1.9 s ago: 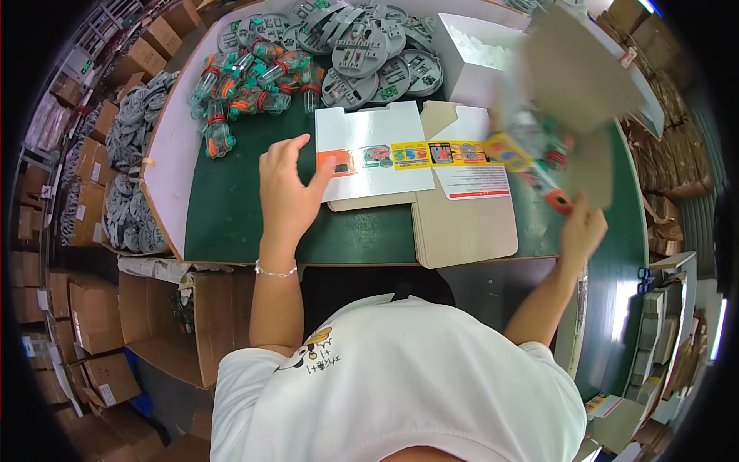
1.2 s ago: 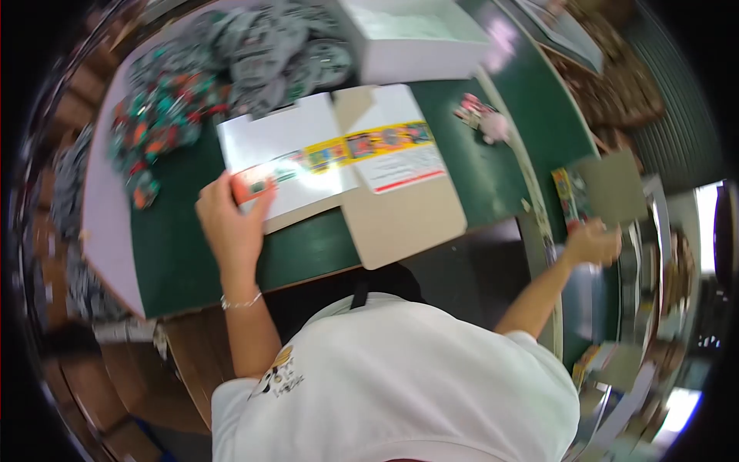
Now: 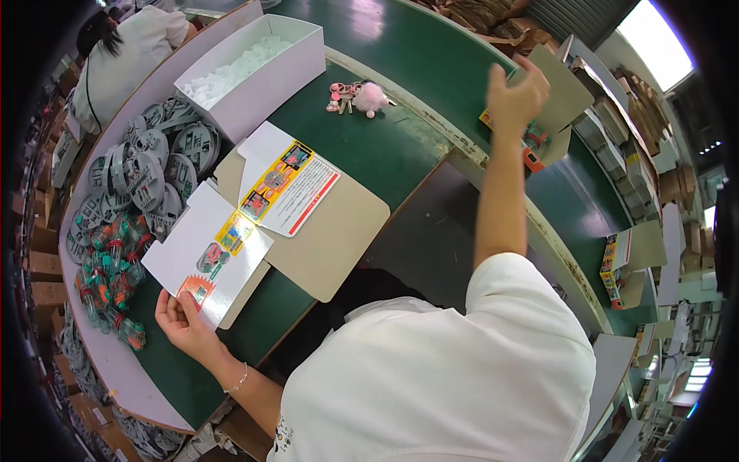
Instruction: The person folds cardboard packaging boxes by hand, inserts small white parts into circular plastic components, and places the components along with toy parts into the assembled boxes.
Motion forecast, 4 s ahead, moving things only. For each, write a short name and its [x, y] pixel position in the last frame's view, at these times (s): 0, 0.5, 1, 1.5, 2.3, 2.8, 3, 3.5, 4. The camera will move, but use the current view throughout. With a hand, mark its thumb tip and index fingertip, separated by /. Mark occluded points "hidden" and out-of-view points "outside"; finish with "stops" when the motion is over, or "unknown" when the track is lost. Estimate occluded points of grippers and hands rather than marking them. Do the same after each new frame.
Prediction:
printed cardboard box: [539, 115] [538, 114] [507, 330] stops
printed cardboard box: [245, 222] [247, 221] [239, 226] [203, 232] [193, 234] [211, 239] [209, 236] [220, 234] [223, 252]
left hand: [181, 292]/[166, 289] [186, 294]/[169, 289] [191, 292]/[166, 288] [174, 309]/[144, 307] [173, 310]/[127, 318] [201, 309]/[181, 278] [210, 305]/[192, 268] [187, 287]/[137, 252] [204, 302]/[158, 263]
right hand: [496, 66]/[519, 59] [501, 123]/[523, 110] [472, 66]/[474, 59] [204, 200]/[211, 191] [244, 204]/[242, 153] [252, 215]/[219, 161] [254, 210]/[208, 180] [227, 204]/[193, 155] [220, 223]/[180, 188]

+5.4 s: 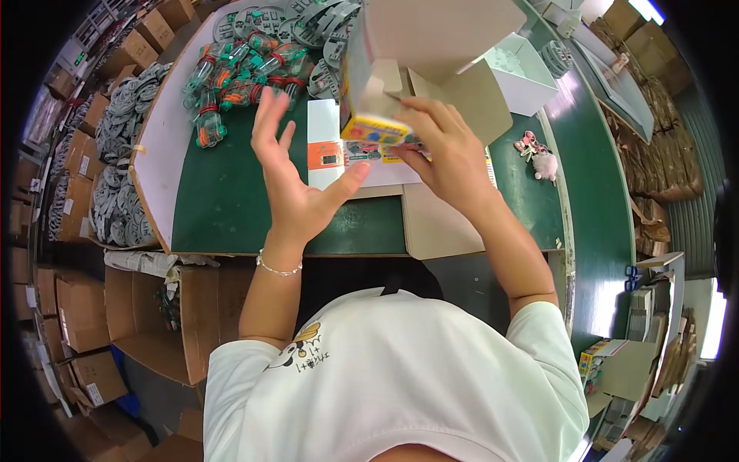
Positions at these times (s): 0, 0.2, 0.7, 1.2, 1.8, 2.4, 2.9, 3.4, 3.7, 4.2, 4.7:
printed cardboard box: [421, 87] [399, 101] [393, 111] [392, 106] [398, 109] stops
grey round plastic component: hidden hidden hidden hidden hidden [336, 10] [339, 3] [321, 5] [317, 10] outside [323, 75]
small white plastic part: hidden hidden hidden hidden hidden hidden [499, 21] [500, 21] [505, 30] [521, 49] [441, 34]
left hand: [371, 171]/[297, 96] [361, 169]/[353, 134] [363, 181]/[351, 173] [361, 179]/[349, 172] [360, 164]/[348, 131] [344, 25]/[331, 17] [360, 27]/[353, 15] [334, 35]/[328, 33] [306, 32]/[299, 19] [305, 12]/[305, 1] [280, 95]/[296, 89]
right hand: [399, 149]/[404, 110] [393, 174]/[395, 158] [439, 180]/[438, 179] [388, 139]/[371, 137] [492, 34]/[492, 28] [478, 61]/[488, 62] [498, 20]/[498, 31] [504, 24]/[501, 31] [508, 32]/[505, 39] [530, 50]/[519, 59] [456, 35]/[440, 28]

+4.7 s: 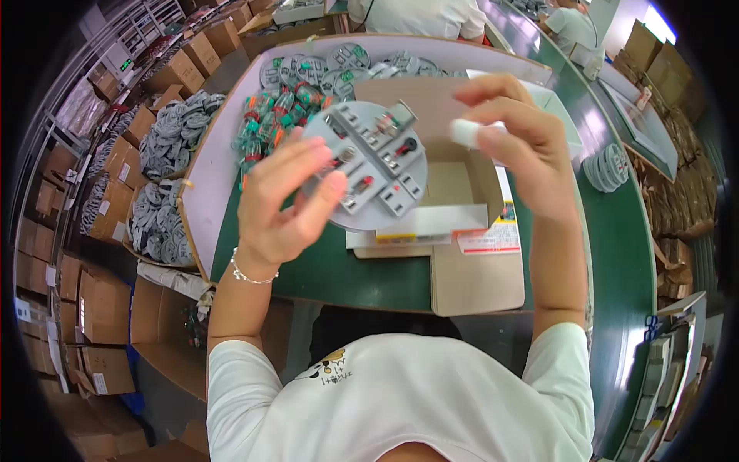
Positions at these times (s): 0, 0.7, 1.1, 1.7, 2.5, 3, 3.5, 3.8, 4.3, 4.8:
printed cardboard box: [445, 173] [445, 173] [445, 173] [445, 173] [421, 162] [419, 165] [418, 160] [428, 175] [511, 182] [633, 359]
grey round plastic component: [364, 165] [402, 216] [418, 168] [399, 191] [408, 194] [408, 194] [400, 196] [417, 202] [477, 198] [621, 343]
small white plastic part: [465, 133] [403, 201] [408, 160] [397, 187] [402, 191] [402, 191] [402, 194] [413, 201] [478, 191] hidden
clear green-orange toy part: hidden [265, 175] [265, 175] [278, 156] [458, 188] [458, 188] [458, 188] [458, 188] [522, 203] [618, 374]
left hand: [327, 176]/[341, 179] [378, 220]/[395, 228] [353, 204]/[352, 182] [277, 170]/[269, 151] [466, 238]/[462, 211] [424, 247]/[430, 223] [430, 253]/[438, 221] [427, 288]/[439, 271] [336, 259]/[337, 253] [342, 255]/[343, 249]
right hand: [479, 130]/[466, 119] [419, 193]/[418, 128] [431, 166]/[434, 140] [411, 183]/[412, 161] [502, 203]/[485, 205] [475, 182]/[488, 172] [398, 212]/[401, 174] [473, 176]/[491, 149] [550, 239]/[539, 254] [609, 393]/[604, 397]

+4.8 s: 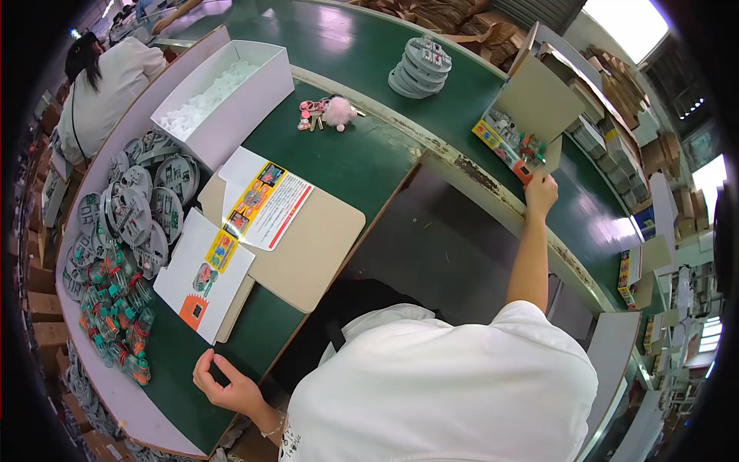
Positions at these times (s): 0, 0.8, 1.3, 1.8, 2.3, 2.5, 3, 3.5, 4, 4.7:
printed cardboard box: [525, 127] [506, 432] stops
printed cardboard box: [240, 237] [240, 237] [240, 237] [240, 237] [240, 237] [240, 237] [240, 237] [240, 237] [231, 242] [173, 254]
grey round plastic component: [501, 127] [519, 146] [519, 146] hidden hidden hidden hidden hidden hidden hidden
clear green-orange toy part: [529, 148] [542, 161] [542, 161] hidden hidden hidden hidden hidden hidden hidden
stack of grey round components: [420, 68] [429, 76] [431, 75] [369, 64] [78, 220] [73, 245] [86, 247] stops
left hand: [213, 357]/[209, 352] [214, 355]/[210, 351] [214, 355]/[212, 352] [211, 357]/[209, 354] [217, 360]/[213, 360] [218, 362]/[214, 362] [215, 364]/[212, 363] [205, 336]/[177, 332] [224, 318]/[175, 319] [155, 365]/[106, 327]
right hand: [540, 169]/[540, 174] [439, 61]/[439, 77] [433, 67]/[436, 76] [385, 55]/[371, 49] [73, 233]/[69, 179] [80, 269]/[58, 221] [71, 242]/[64, 199] [192, 216]/[196, 201] [211, 254]/[214, 219] [132, 219]/[139, 213]

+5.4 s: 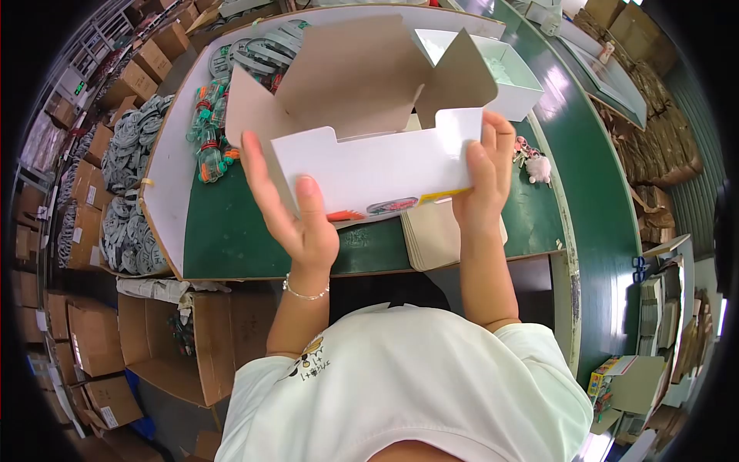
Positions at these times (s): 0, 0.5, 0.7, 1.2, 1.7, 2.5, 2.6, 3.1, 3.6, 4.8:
printed cardboard box: [375, 133] [384, 156] [387, 164] [378, 171] [385, 177] [389, 173] [378, 136] [375, 129] [369, 140] [329, 119]
left hand: [296, 178]/[250, 138] [304, 205]/[277, 167] [323, 197]/[316, 156] [355, 212]/[346, 173] [343, 202]/[345, 140] [371, 253]/[354, 139] [376, 238]/[308, 108] [367, 215]/[291, 147] [362, 218]/[352, 206] [247, 109]/[239, 89]
right hand: [475, 142]/[477, 108] [453, 169]/[469, 121] [437, 179]/[447, 131] [426, 188]/[418, 144] [420, 175]/[407, 128] [471, 112]/[466, 95] [534, 133]/[526, 102] [396, 189]/[380, 134] [413, 204]/[405, 191] [392, 130]/[388, 103]

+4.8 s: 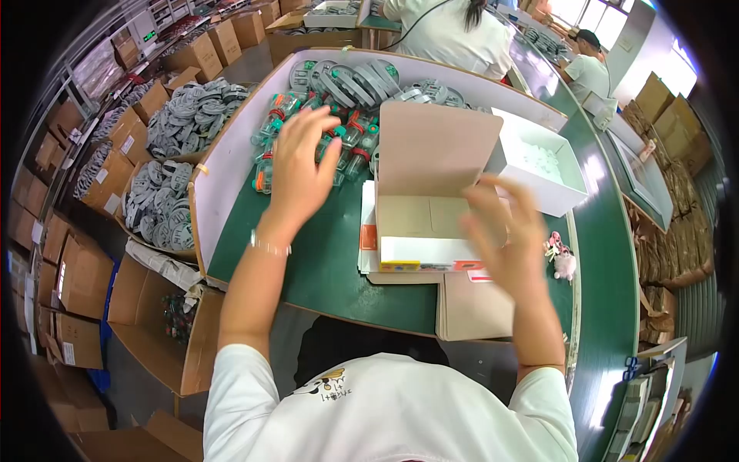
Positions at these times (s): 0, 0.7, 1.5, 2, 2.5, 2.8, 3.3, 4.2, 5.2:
printed cardboard box: [433, 199] [433, 199] [433, 199] [433, 199] [433, 199] [433, 199] [433, 199] [444, 198] [618, 314]
printed cardboard box: [462, 283] [462, 283] [462, 283] [462, 283] [462, 283] [462, 283] [462, 283] [462, 283] [440, 246]
grey round plastic component: [331, 90] [339, 98] [397, 179] [416, 260] [428, 248] [418, 224] [411, 224] [428, 221] hidden
small white plastic part: hidden hidden [448, 188] [443, 260] [449, 246] [409, 215] [404, 213] [414, 211] hidden
clear green-orange toy part: [314, 174] [314, 174] [314, 174] [314, 174] [310, 170] [307, 168] [340, 164] [463, 218] hidden
left hand: [336, 144]/[335, 122] [319, 109]/[326, 98] [352, 208]/[345, 196] [365, 251]/[366, 237] [334, 174]/[321, 172] [334, 187]/[335, 170] [328, 202]/[302, 173] [436, 259]/[426, 235] [382, 241]/[370, 215]
right hand: [470, 218]/[475, 194] [521, 170]/[525, 163] [448, 200]/[447, 166] [458, 244]/[448, 181] [464, 246]/[447, 204] [428, 227]/[442, 199] [424, 242]/[444, 214] [498, 238]/[502, 254] [590, 281]/[597, 275]

